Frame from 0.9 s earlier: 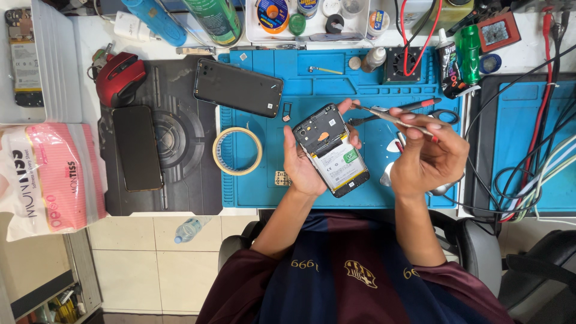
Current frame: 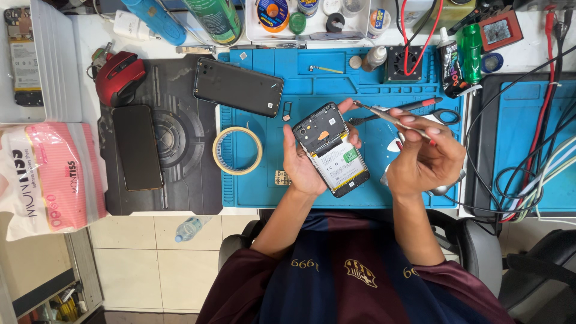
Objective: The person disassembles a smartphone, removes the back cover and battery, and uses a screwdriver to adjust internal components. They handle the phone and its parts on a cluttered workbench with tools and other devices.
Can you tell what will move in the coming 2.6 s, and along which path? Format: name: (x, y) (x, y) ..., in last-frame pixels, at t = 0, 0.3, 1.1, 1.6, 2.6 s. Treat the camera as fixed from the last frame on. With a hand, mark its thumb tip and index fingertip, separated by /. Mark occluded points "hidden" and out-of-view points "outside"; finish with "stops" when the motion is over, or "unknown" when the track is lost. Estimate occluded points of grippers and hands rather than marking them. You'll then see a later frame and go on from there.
silver screwdriver with red cap: (396, 121) (412, 116) (377, 134) (373, 136) (372, 136)
left hand: (282, 123)/(351, 103) (282, 124)/(346, 101) (293, 131)/(350, 103) stops
right hand: (413, 130)/(433, 127) (433, 123)/(461, 114) (397, 133)/(419, 118) (391, 134)/(410, 120) (391, 137)/(410, 122)

